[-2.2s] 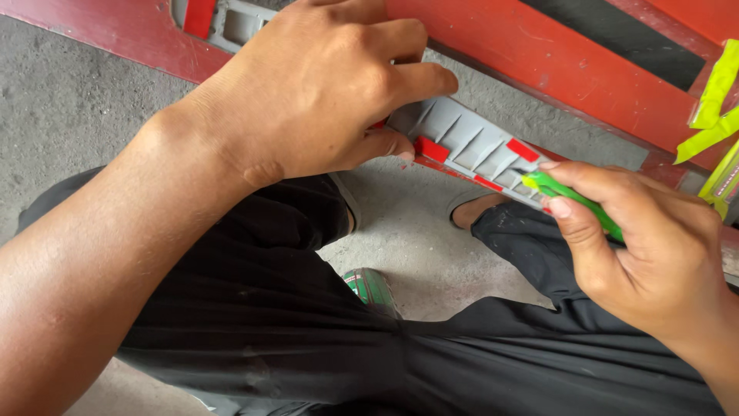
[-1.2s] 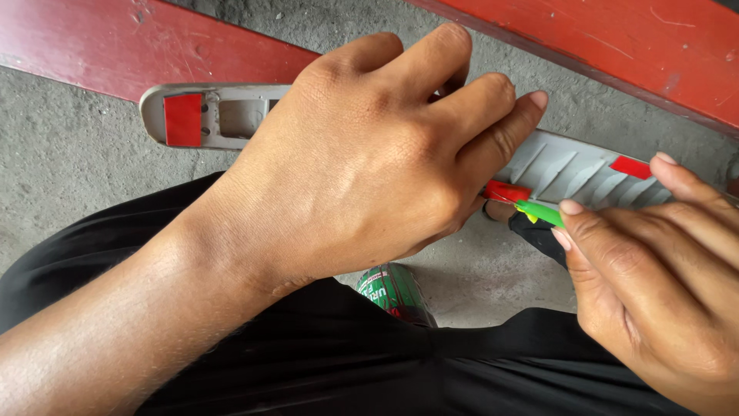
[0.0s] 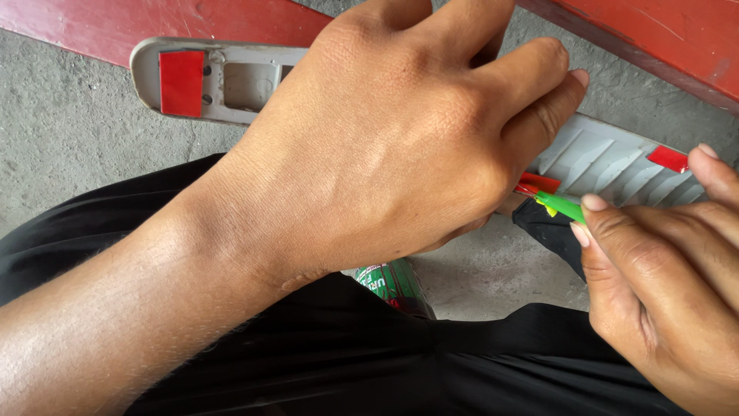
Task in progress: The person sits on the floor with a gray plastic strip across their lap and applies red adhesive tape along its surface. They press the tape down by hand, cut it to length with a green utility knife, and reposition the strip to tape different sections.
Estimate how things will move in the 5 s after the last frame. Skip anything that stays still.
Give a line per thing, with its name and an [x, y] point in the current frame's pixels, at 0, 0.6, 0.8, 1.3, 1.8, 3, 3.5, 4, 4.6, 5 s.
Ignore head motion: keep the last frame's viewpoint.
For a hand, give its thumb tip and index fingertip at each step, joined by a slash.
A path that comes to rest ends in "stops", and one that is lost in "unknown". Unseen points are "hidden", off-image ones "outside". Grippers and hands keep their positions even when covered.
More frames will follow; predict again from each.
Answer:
gray ribbed plastic strip: [540, 153] [539, 155] [540, 154] [539, 161] [538, 159] [533, 162] [530, 164] [525, 164] stops
green utility knife: [573, 209] [570, 208] [571, 206] [570, 209] [572, 210] [581, 212] [583, 216] stops
small red tape piece: [540, 180] [539, 181] [539, 180] [536, 184] [535, 184] [531, 185] [527, 189] [521, 189] stops
left hand: [502, 137]/[523, 85] [482, 137]/[501, 98] [477, 136]/[497, 102] [473, 133]/[495, 104] [474, 137]/[500, 100] [478, 150]/[525, 107] [465, 170]/[522, 113] [469, 180]/[514, 116] [466, 189]/[514, 115] [466, 178]/[513, 115]
right hand: [597, 230]/[593, 206] [594, 236]/[589, 206] [596, 236]/[589, 202] [596, 240]/[588, 207] [598, 243]/[588, 207] [604, 240]/[595, 200] [607, 244]/[600, 201] [604, 243]/[598, 202] stops

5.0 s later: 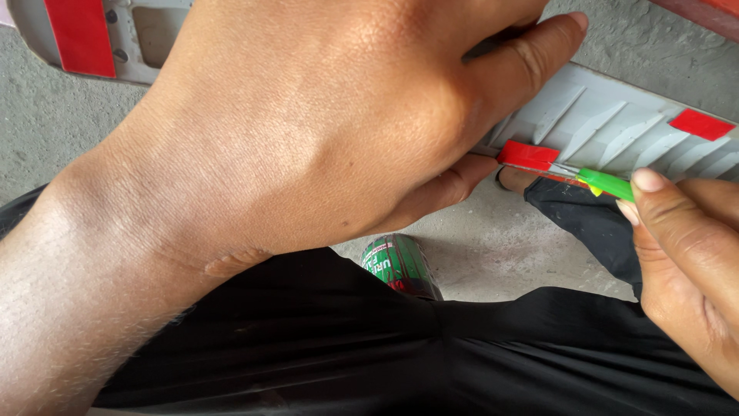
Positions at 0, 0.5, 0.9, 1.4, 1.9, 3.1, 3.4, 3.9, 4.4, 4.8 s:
gray ribbed plastic strip: [533, 119] [532, 119] [487, 80] [502, 93] [500, 98] [542, 122] [538, 122] [598, 106] [505, 76] [546, 56]
green utility knife: [619, 188] [616, 188] [684, 190] [640, 246] [538, 269] [573, 296] [574, 288] outside [726, 224] outside
small red tape piece: [530, 153] [528, 152] [517, 142] [511, 139] hidden hidden hidden hidden hidden outside
left hand: [462, 137]/[523, 43] [450, 162]/[516, 45] [480, 198]/[594, 86] [529, 167]/[536, 142] [515, 142]/[495, 138] [563, 119]/[546, 102] [613, 77]/[596, 55] [545, 188]/[656, 92] [530, 243]/[606, 152] unknown
right hand: [636, 219]/[637, 173] [635, 213]/[638, 174] [646, 172]/[676, 135] [613, 220]/[615, 195] [576, 211]/[524, 171] [575, 216]/[545, 177] [573, 209]/[550, 172] [660, 227]/[704, 189] [563, 183]/[571, 171] [641, 134]/[610, 122]

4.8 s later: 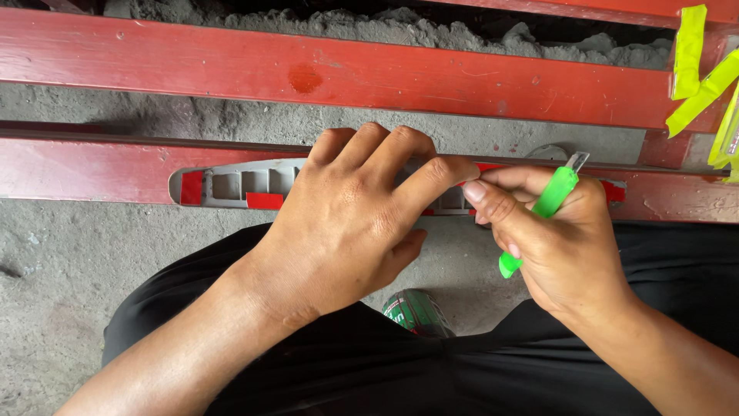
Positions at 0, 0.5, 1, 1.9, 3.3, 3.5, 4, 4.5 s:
green utility knife: [543, 213] [511, 226] [498, 233] [497, 230] [492, 232] [492, 234] [494, 237] [498, 243]
small red tape piece: [485, 169] [438, 179] [432, 188] [431, 182] stops
left hand: [415, 233]/[468, 146] [396, 224]/[419, 157] [396, 230]/[415, 161] [391, 214]/[416, 156] [410, 195]/[409, 169] [408, 183]/[411, 166] [414, 181]/[411, 171] [411, 179]/[417, 172]
right hand: [476, 196]/[470, 191] [457, 201]/[444, 194] [456, 209]/[444, 203] [457, 201]/[443, 198] [450, 205]/[436, 197] [453, 205]/[437, 198] [455, 211]/[438, 199] [461, 221]/[440, 205]

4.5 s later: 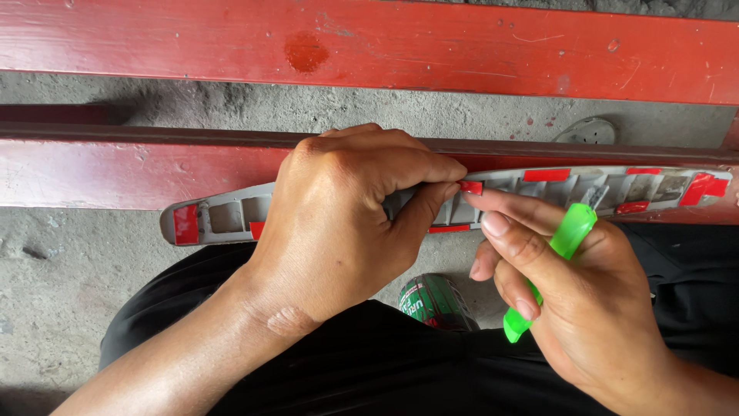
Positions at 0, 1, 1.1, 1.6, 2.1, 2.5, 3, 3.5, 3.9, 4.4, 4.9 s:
gray ribbed plastic strip: [450, 205] [467, 209] [467, 208] [467, 214] [484, 215] [485, 220] [482, 232] [485, 230] [480, 233] [481, 226] [479, 237]
green utility knife: [553, 261] [579, 234] [580, 231] [576, 237] [575, 237] [573, 237] [590, 236] [586, 234] [590, 233] [665, 228] [676, 245]
small red tape piece: [470, 186] [472, 193] [471, 193] [478, 199] [477, 204] [476, 208] [474, 213] [487, 216] [507, 208] [530, 199] [524, 221]
left hand: [446, 186]/[453, 177] [449, 210]/[467, 181] [460, 220]/[464, 183] [465, 204]/[464, 193] [474, 210]/[475, 195] [483, 199]/[484, 197] [444, 214]/[443, 207] [462, 226]/[458, 211] [482, 223]/[453, 220] [408, 248]/[399, 213] [389, 231]/[398, 197]
right hand: [506, 231]/[477, 207] [502, 219]/[510, 166] [506, 214]/[508, 167] [508, 220]/[503, 177] [518, 224]/[505, 183] [522, 226]/[510, 187] [527, 213]/[513, 197] [523, 212]/[512, 192] [526, 212]/[511, 197] [598, 192]/[574, 177] [636, 249]/[628, 171]

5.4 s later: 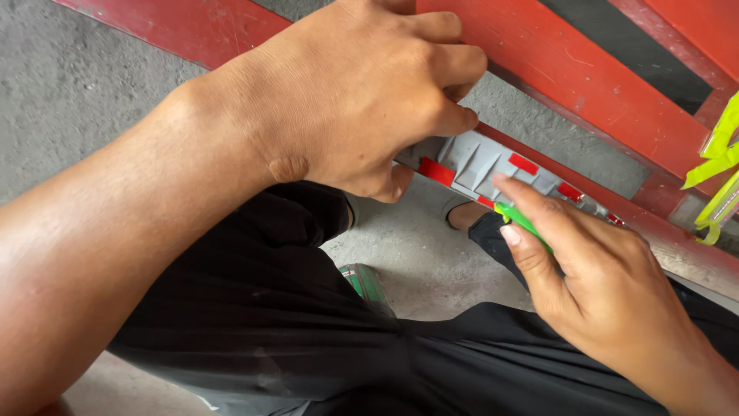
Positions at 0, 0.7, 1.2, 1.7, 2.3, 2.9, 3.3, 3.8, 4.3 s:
gray ribbed plastic strip: [476, 164] [459, 151] [458, 152] [457, 149] [462, 139] [461, 143] [458, 150] [461, 143] hidden
green utility knife: [533, 229] [493, 187] [629, 232] [587, 229] [532, 215] [589, 196] [517, 203] [505, 209] [473, 217]
small red tape piece: [523, 164] [499, 138] [495, 147] [495, 148] [497, 144] [499, 140] [500, 142] [501, 144] hidden
left hand: [391, 175]/[446, 128] [408, 154]/[411, 94] [400, 168]/[400, 103] [406, 168]/[400, 88] [411, 127]/[416, 96] [409, 118]/[421, 92] [408, 152]/[408, 102] [416, 109]/[421, 92] unknown
right hand: [510, 245]/[502, 185] [475, 176]/[491, 147] [692, 263]/[611, 209] [555, 210]/[560, 178] [475, 197]/[498, 179] [600, 228]/[565, 183] [511, 227]/[532, 197] [485, 196]/[499, 180] [467, 207]/[474, 193]

